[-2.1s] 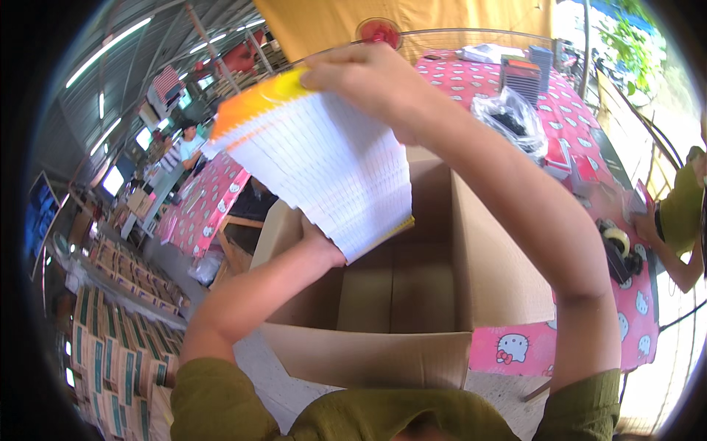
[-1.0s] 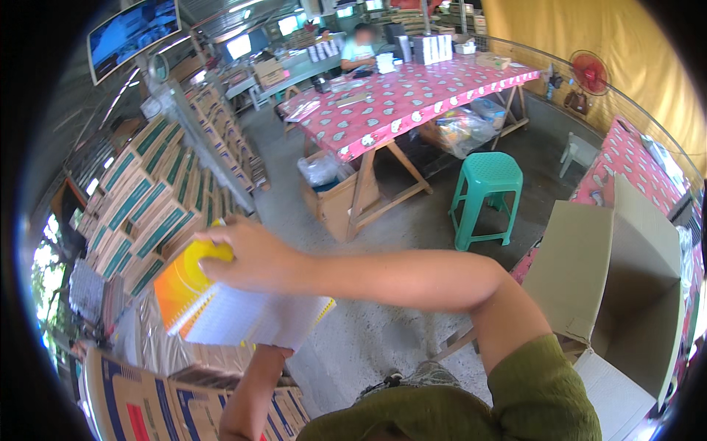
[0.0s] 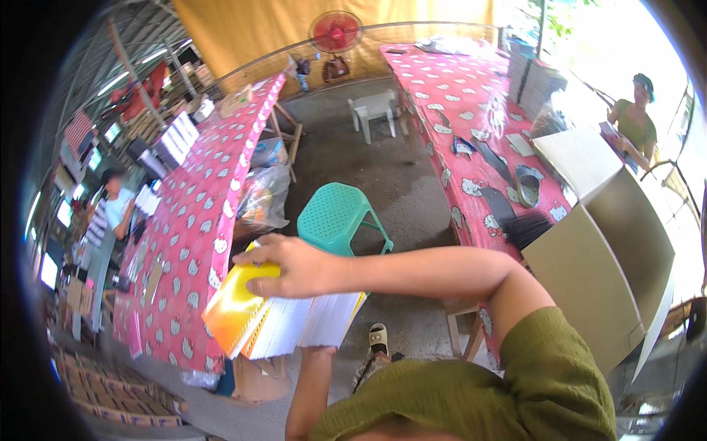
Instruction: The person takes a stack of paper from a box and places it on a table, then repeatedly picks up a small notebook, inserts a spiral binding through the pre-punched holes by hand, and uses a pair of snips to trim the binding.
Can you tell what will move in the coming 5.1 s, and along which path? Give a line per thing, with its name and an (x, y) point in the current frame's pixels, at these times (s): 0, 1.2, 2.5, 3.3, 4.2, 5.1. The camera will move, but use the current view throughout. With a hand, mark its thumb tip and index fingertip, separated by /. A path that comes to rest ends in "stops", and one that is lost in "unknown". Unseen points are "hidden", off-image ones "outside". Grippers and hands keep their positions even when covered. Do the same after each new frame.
stack of yellow-covered punched paper: (284, 315) (439, 94) (482, 111) (484, 92) (477, 82) (477, 82)
right hand: (255, 287)/(241, 259) (448, 56)/(446, 52) (478, 71)/(473, 75) (485, 75)/(482, 77) (504, 87)/(508, 91) (501, 79)/(511, 75)

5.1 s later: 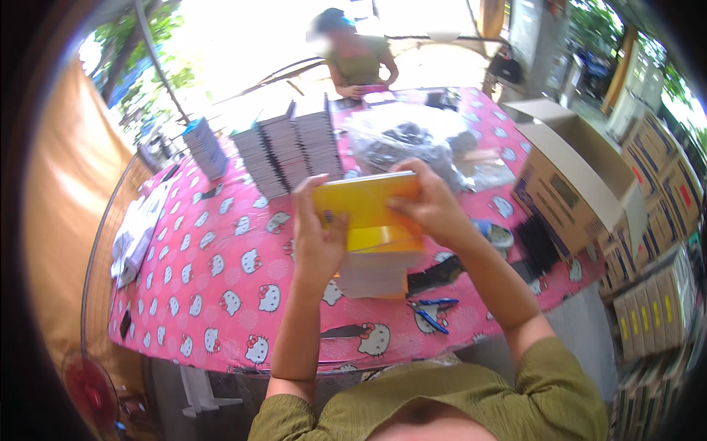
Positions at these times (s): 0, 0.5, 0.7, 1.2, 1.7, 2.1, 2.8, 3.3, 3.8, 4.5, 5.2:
blue slide sandal: (492, 235) (492, 235) (492, 235) (492, 235) (492, 235) (492, 235) (492, 235) (478, 233) (439, 155) (374, 150) (474, 225)
black spiral coil: hidden hidden hidden (503, 183) (453, 170) (454, 174) (446, 184) (443, 185) (431, 187) (370, 185) (373, 185)
left hand: (335, 213)/(319, 177) (363, 193)/(355, 181) (361, 193)/(357, 182) (385, 190)/(376, 180) (386, 194)/(375, 185) (387, 194)/(377, 183) (383, 201)/(379, 184) (383, 200)/(370, 180) (381, 200)/(365, 188) (340, 200)/(315, 178) (330, 198)/(320, 190)
right hand: (387, 205)/(388, 178) (445, 193)/(453, 171) (514, 239)/(515, 237) (513, 192)/(512, 183) (444, 184)/(443, 166) (443, 190)/(437, 176) (420, 187)/(420, 175) (484, 240)/(493, 230) (445, 169)/(436, 145) (404, 157)/(387, 137) (484, 241)/(488, 223)

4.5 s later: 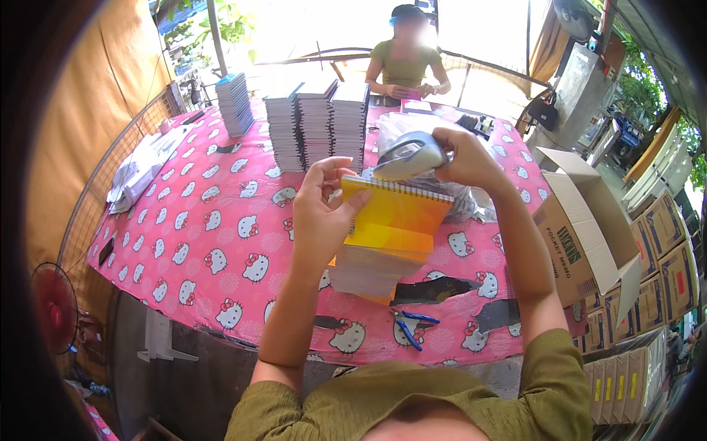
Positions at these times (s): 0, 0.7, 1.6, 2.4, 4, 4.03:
small yellow notebook: (394, 206) (397, 208) (391, 229) (263, 229) hidden hidden
small yellow notebook: hidden hidden hidden (384, 226) (360, 210) (362, 209)
blue slide sandal: (412, 155) (478, 256) (475, 269) stops
blue-handled snips: (410, 325) (410, 325) (433, 286) (402, 322) (406, 329) (406, 329)
black spiral coil: (399, 187) (405, 189) (415, 235) (243, 226) hidden hidden
left hand: (367, 193)/(350, 164) (360, 187)/(353, 177) (396, 263)/(396, 253) (239, 249)/(239, 258) (398, 196)/(394, 190) (397, 196)/(394, 190)
right hand: (438, 171)/(428, 147) (482, 274)/(492, 259) (426, 304)/(438, 270) (399, 331)/(407, 309) (431, 194)/(431, 190) (432, 195)/(433, 191)

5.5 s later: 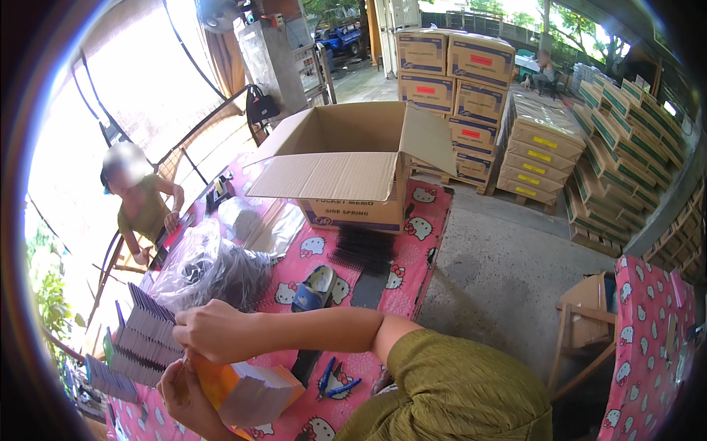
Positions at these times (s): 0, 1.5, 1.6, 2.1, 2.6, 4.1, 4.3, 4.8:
small yellow notebook: (205, 377) (204, 376) (203, 377) (208, 366) (206, 364) (216, 384) (216, 386) (218, 391)
blue slide sandal: (315, 289) (315, 289) (312, 298) (200, 297) (184, 289) (308, 312) stops
blue-handled snips: (334, 383) (334, 383) (334, 383) (334, 383) (334, 383) (313, 379) (272, 391) (276, 401)
black spiral coil: (221, 314) (218, 324) (214, 325) (220, 322) (212, 332) (221, 383) (221, 385) (226, 387)
left hand: (184, 365)/(179, 365) (196, 373)/(177, 365) (197, 376)/(175, 365) (204, 362)/(178, 356) (194, 370)/(163, 361) (241, 400)/(225, 400) (243, 399)/(227, 401) (246, 408)/(236, 410)
right hand: (200, 354)/(192, 340) (312, 291)/(299, 272) (333, 301)/(312, 277) (229, 293)/(207, 278) (209, 299)/(182, 290) (330, 385)/(311, 371) (291, 395)/(262, 373) (282, 395)/(279, 390)

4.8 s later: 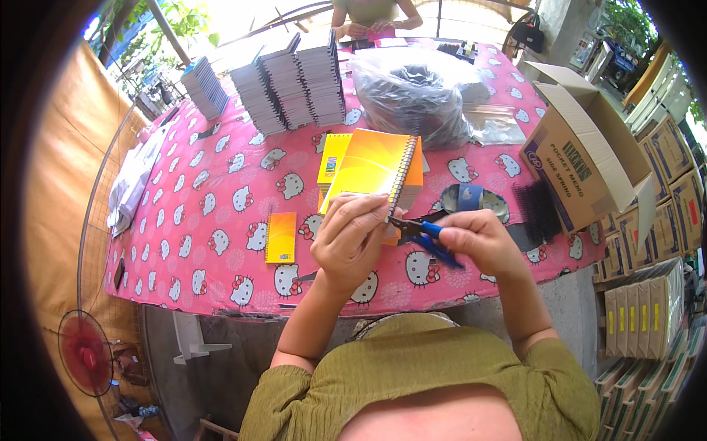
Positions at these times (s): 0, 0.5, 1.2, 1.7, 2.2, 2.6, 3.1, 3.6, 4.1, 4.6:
small yellow notebook: (370, 171) (229, 227) (279, 238) stops
small yellow notebook: (334, 161) (334, 161) (334, 161) (369, 144) (372, 144) (369, 141) (369, 142) (379, 141) (385, 136) (389, 136)
blue slide sandal: (474, 202) (474, 202) (474, 202) (474, 202) (474, 202) (474, 202) (474, 202) (474, 202) (478, 154) (431, 95)
blue-handled snips: (426, 237) (423, 272) stops
black spiral coil: (402, 178) (234, 214) (300, 236) stops
black spiral coil: hidden hidden hidden (482, 139) (463, 129) (458, 127) (451, 124) (452, 133) (450, 129) (438, 125)
left hand: (387, 212)/(385, 205) (209, 196)/(207, 185) (326, 113)/(330, 97) (374, 130)/(371, 118) (392, 134)/(380, 125) (390, 132)/(383, 119) (391, 135)/(383, 118) (377, 138)/(373, 116) (396, 135)/(382, 111) (403, 130)/(380, 93)
right hand: (440, 238)/(428, 230) (444, 262)/(450, 240) (559, 192)/(563, 185) (476, 154)/(476, 138) (444, 137)/(446, 121) (432, 125)/(433, 122) (414, 124)/(425, 116) (458, 96)/(452, 93) (491, 177)/(496, 160) (461, 118)/(445, 85)

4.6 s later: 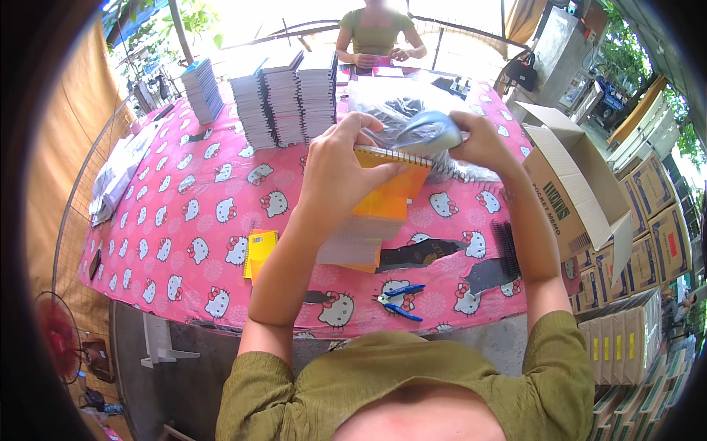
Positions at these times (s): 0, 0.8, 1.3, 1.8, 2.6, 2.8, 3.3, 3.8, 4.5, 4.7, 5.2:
small yellow notebook: (381, 174) (368, 182) (352, 187) (360, 201) (244, 257) (259, 250) stops
small yellow notebook: hidden hidden (361, 194) (361, 194) (361, 194) (361, 194) (355, 198) (359, 181) (358, 176) (359, 177) (364, 179)
blue slide sandal: (423, 135) (398, 133) (446, 229) stops
blue-handled snips: (399, 301) (399, 301) (395, 301) (411, 255) (392, 304) stops
black spiral coil: (425, 163) (394, 158) (378, 189) (385, 201) (229, 258) (245, 253) hidden hidden hidden hidden hidden
black spiral coil: hidden hidden hidden hidden hidden hidden hidden (457, 176) (443, 164) (436, 163) (453, 178)
left hand: (393, 167)/(375, 129) (339, 172)/(329, 148) (370, 219)/(364, 209) (374, 233)/(366, 227) (234, 264)/(232, 277) (247, 263)/(232, 267) (376, 172)/(377, 163) (377, 167)/(375, 158) (390, 167)/(377, 155) (391, 170)/(380, 157) (380, 170)/(373, 154)
right hand: (448, 157)/(436, 124) (432, 159)/(433, 138) (400, 301)/(408, 269) (406, 270)/(416, 233) (447, 259)/(457, 247) (514, 238)/(529, 237) (532, 225)/(534, 216) (452, 184)/(452, 171) (418, 167)/(419, 156) (409, 166)/(415, 153) (450, 246)/(457, 221)

